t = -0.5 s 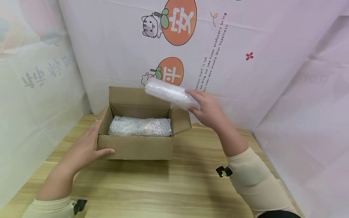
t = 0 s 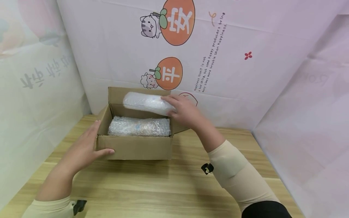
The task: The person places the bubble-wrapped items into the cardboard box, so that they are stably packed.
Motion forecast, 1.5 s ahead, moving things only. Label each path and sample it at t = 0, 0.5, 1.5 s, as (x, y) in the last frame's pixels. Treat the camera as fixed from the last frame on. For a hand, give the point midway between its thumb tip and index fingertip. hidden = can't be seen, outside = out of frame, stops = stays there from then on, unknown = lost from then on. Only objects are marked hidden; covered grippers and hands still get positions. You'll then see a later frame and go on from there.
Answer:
white bubble-wrapped package: (149, 104) (142, 112) (140, 116)
right hand: (167, 105) (156, 112) (150, 120)

